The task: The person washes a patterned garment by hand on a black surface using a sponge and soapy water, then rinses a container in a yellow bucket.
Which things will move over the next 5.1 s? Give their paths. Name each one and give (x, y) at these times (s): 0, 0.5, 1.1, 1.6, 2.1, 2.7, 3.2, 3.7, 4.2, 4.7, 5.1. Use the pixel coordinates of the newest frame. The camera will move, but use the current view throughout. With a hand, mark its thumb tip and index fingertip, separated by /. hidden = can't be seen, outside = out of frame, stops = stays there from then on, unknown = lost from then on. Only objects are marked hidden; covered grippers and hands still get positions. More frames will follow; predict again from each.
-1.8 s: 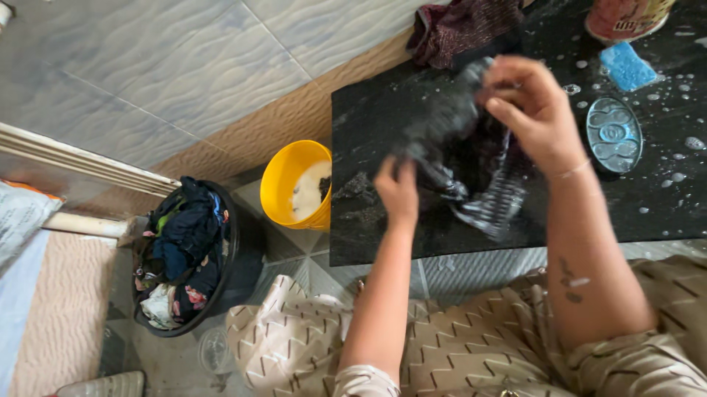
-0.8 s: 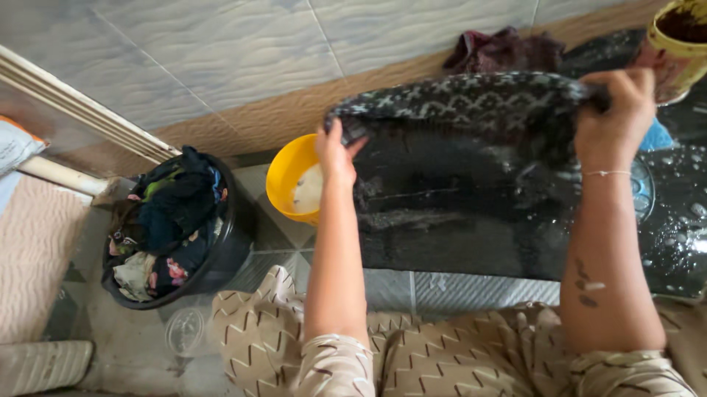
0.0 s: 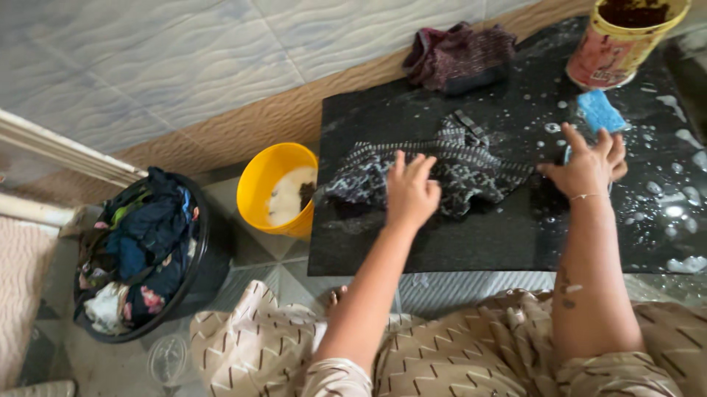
dark patterned garment: (436, 174) (432, 170) (397, 179) (396, 191) (398, 182) (411, 176) (416, 184) (416, 183) (424, 179) (423, 177) (440, 170)
oval blue scrub brush: (585, 171) (630, 92) (443, 141) (404, 178) (423, 153) (422, 177) (481, 140) (487, 139) (521, 135) (481, 150) (422, 200)
left hand: (432, 178)/(432, 155) (488, 193)/(470, 154) (468, 229)/(416, 182) (417, 235)/(370, 193) (424, 230)/(374, 185) (433, 232)/(382, 186) (433, 229)/(383, 185) (432, 229)/(382, 186) (430, 228)/(380, 182) (430, 224)/(382, 182) (430, 229)/(389, 181)
right hand: (540, 171)/(561, 131) (591, 108)/(624, 72) (436, 169)/(413, 150) (415, 194)/(399, 171) (428, 173)/(416, 149) (421, 202)/(404, 179) (467, 157)/(458, 133) (467, 161)/(460, 134) (500, 146)/(499, 118) (465, 176)/(459, 148) (411, 224)/(390, 196)

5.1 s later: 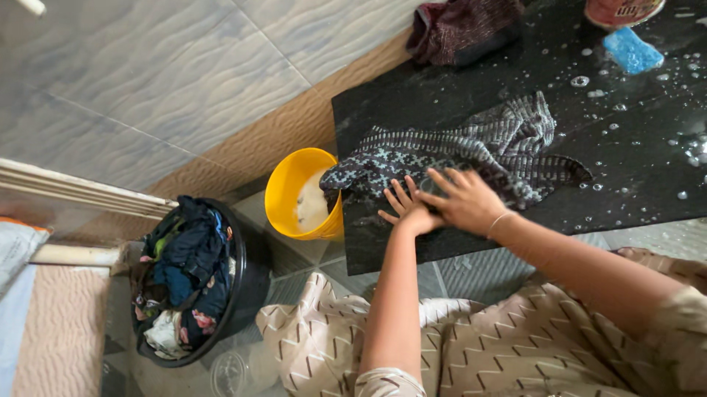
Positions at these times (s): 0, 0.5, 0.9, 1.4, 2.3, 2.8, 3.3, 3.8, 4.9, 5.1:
dark patterned garment: (458, 157) (450, 147) (438, 146) (437, 142) (441, 138) (438, 138) (444, 139) (479, 144) (476, 137) (485, 129)
oval blue scrub brush: (451, 190) (453, 191) (486, 132) (511, 108) (487, 108) (484, 104) (493, 131) (521, 109) (510, 81) (463, 119)
left hand: (459, 218)/(407, 177) (456, 219)/(415, 173) (456, 222)/(416, 175) (457, 221)/(414, 172) (463, 223)/(417, 170) (463, 222)/(416, 170) (468, 218)/(431, 170) (436, 204)/(402, 170) (447, 212)/(393, 176) (446, 213)/(393, 177)
right hand: (439, 217)/(413, 192) (446, 207)/(425, 188) (478, 153)/(464, 126) (493, 126)/(485, 98) (471, 129)/(453, 108) (475, 125)/(454, 102) (484, 153)/(463, 128) (500, 138)/(488, 107) (483, 100)/(476, 71) (453, 130)/(439, 112)

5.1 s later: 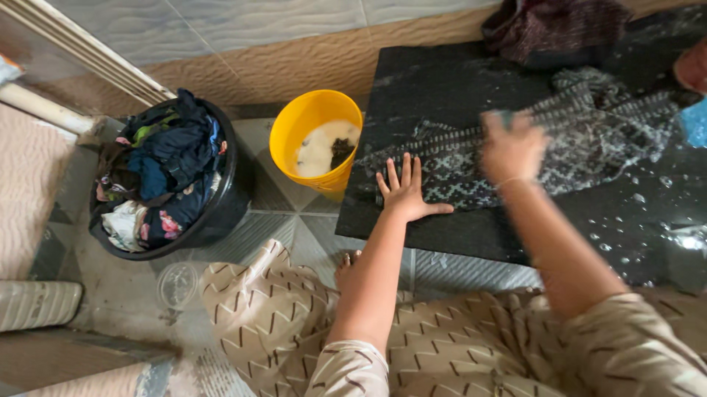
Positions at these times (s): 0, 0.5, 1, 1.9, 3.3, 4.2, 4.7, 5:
dark patterned garment: (525, 149) (511, 155) (515, 151) (494, 158) (515, 148) (510, 146) (534, 154) (526, 160)
oval blue scrub brush: (508, 130) (593, 144) (514, 170) (573, 155) (434, 137) (551, 155) (479, 183) (598, 159)
left hand: (451, 214)/(413, 159) (449, 216)/(412, 160) (447, 213)/(409, 158) (427, 185)/(411, 157) (430, 187)/(414, 155) (433, 183)/(421, 158) (430, 180)/(424, 158) (435, 179)/(427, 158)
right hand: (493, 137)/(488, 113) (562, 150)/(574, 119) (501, 181)/(493, 155) (549, 160)/(556, 129) (427, 155)/(424, 129) (529, 171)/(534, 136) (466, 198)/(459, 172) (573, 171)/(581, 138)

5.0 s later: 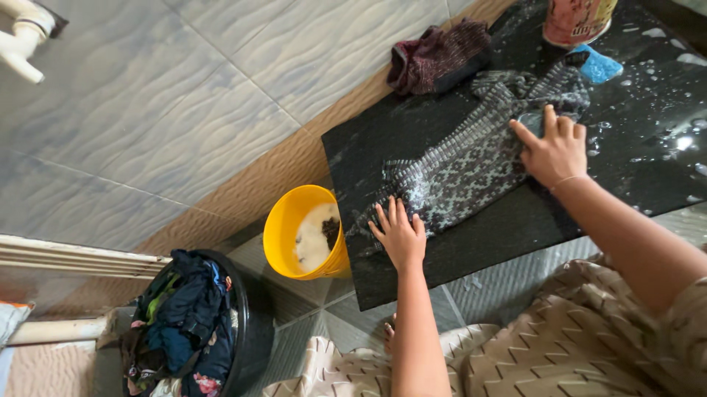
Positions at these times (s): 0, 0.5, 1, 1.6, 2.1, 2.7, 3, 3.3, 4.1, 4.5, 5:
dark patterned garment: (481, 160) (466, 168) (382, 171) (474, 149) (448, 175) (453, 176) (459, 161) (452, 173) (439, 179) (443, 181) (434, 184)
oval blue scrub brush: (537, 130) (532, 138) (438, 179) (607, 103) (490, 129) (481, 115) (424, 160) (484, 114) (516, 111) (598, 71) (445, 184)
left hand: (414, 215)/(398, 200) (386, 219)/(365, 226) (275, 118)/(261, 123) (461, 176)/(430, 157) (414, 209)/(392, 191) (455, 236)/(393, 194) (455, 233)/(395, 194) (453, 233)/(391, 195) (444, 237)/(383, 199) (441, 241)/(382, 202) (436, 241)/(378, 203)
right hand: (524, 149)/(512, 121) (517, 156)/(510, 127) (431, 201)/(417, 177) (589, 100)/(618, 63) (484, 151)/(468, 130) (471, 136)/(457, 113) (427, 175)/(411, 163) (474, 133)/(460, 109) (504, 121)/(496, 95) (581, 89)/(579, 68) (444, 205)/(431, 186)

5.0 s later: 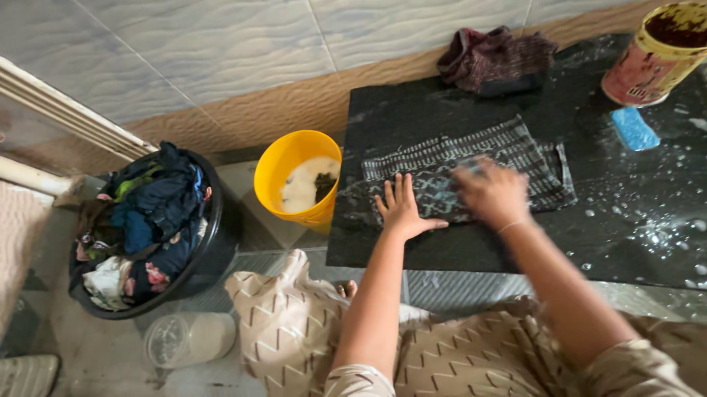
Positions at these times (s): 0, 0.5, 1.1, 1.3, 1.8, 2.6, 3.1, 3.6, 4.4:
dark patterned garment: (464, 174) (467, 172) (478, 166) (475, 159) (485, 160) (487, 166) (495, 161) (491, 162) (491, 166)
oval blue scrub brush: (475, 176) (429, 188) (426, 175) (482, 152) (440, 163) (491, 141) (461, 173) (487, 152) (457, 170)
left hand: (446, 227)/(404, 174) (446, 216)/(408, 167) (449, 206)/(413, 168) (455, 210)/(415, 171) (453, 206)/(418, 172) (457, 208)/(422, 174) (459, 209)/(424, 173) (457, 210)/(421, 172) (447, 201)/(422, 168)
right hand: (466, 196)/(461, 174) (420, 207)/(410, 188) (417, 190)/(412, 173) (474, 169)/(464, 148) (428, 178)/(421, 156) (481, 157)/(472, 136) (452, 189)/(443, 164) (470, 174)/(474, 148) (443, 187)/(441, 159)

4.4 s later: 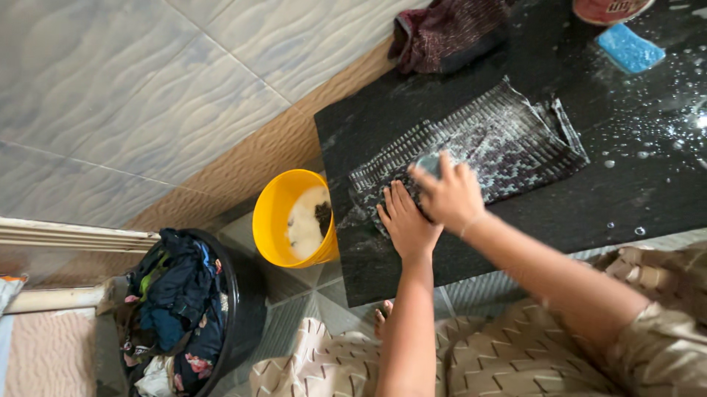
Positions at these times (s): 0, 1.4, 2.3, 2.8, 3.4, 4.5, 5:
dark patterned garment: (470, 154) (453, 155) (448, 164) (474, 154) (485, 158) (456, 167) (467, 167)
oval blue scrub brush: (434, 172) (426, 172) (513, 82) (483, 176) (634, 119) (628, 104) (627, 121)
left hand: (436, 204)/(397, 180) (441, 208)/(394, 183) (442, 207)/(393, 179) (448, 206)/(405, 179) (497, 208)/(471, 166) (360, 210)/(353, 204) (445, 200)/(418, 186)
right hand: (426, 194)/(414, 166) (436, 194)/(413, 175) (498, 98)/(489, 66) (475, 193)/(463, 164) (602, 135)/(613, 102) (595, 125)/(606, 92) (579, 121)/(579, 89)

